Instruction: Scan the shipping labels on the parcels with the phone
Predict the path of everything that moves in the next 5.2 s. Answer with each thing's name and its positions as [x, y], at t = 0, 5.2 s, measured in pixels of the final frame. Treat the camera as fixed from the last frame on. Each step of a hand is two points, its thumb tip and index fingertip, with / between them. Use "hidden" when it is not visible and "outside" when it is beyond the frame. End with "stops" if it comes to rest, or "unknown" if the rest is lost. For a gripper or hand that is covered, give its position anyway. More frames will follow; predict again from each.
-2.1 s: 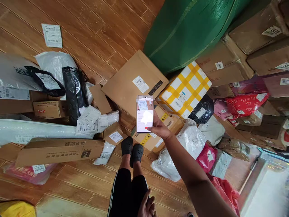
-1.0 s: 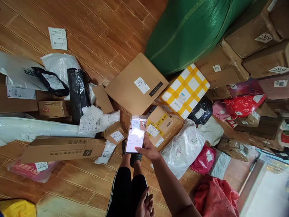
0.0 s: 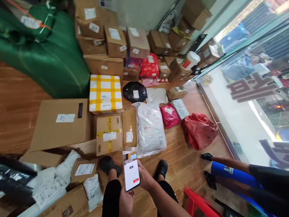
smartphone: [131, 171] [199, 107]
left hand: [128, 188]/[126, 181] [217, 129]/[215, 132]
right hand: [136, 169]/[131, 162] [204, 109]/[198, 107]

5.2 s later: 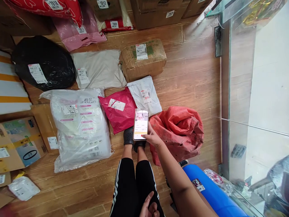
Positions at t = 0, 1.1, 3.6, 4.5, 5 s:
smartphone: [141, 125] [121, 141] [108, 125] [121, 108] [121, 109]
left hand: [152, 195]/[153, 190] [139, 200]/[144, 194] [120, 183]/[124, 179] [113, 102]/[114, 101] [113, 103]/[112, 101]
right hand: [142, 137]/[143, 119] [123, 140]/[123, 135] [108, 121]/[110, 120] [121, 110]/[120, 107] [120, 110]/[120, 108]

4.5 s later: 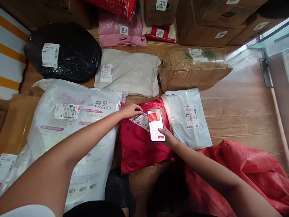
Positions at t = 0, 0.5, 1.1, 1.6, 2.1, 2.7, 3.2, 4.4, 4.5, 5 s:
smartphone: [156, 126] [156, 127] [153, 123] [151, 123] [151, 120] [152, 121] [117, 153] [126, 151] stops
right hand: [158, 129]/[153, 123] [156, 129]/[153, 125] [151, 127]/[150, 119] [149, 126]/[149, 119] [150, 123]/[148, 117] [151, 122]/[150, 116] [121, 156]/[126, 138] [137, 153]/[137, 138] [137, 152]/[138, 137] [126, 158]/[138, 137]

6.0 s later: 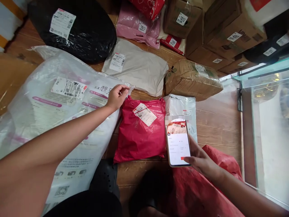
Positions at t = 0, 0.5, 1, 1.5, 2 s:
smartphone: [178, 142] [167, 154] [167, 149] [172, 149] [171, 147]
left hand: [128, 91]/[129, 90] [133, 130]/[136, 129] [133, 152]/[136, 150] [135, 151]/[138, 150] [133, 148]/[137, 146]
right hand: [183, 157]/[179, 132] [170, 168]/[168, 144] [170, 165]/[168, 140] [175, 163]/[172, 140] [174, 160]/[171, 138]

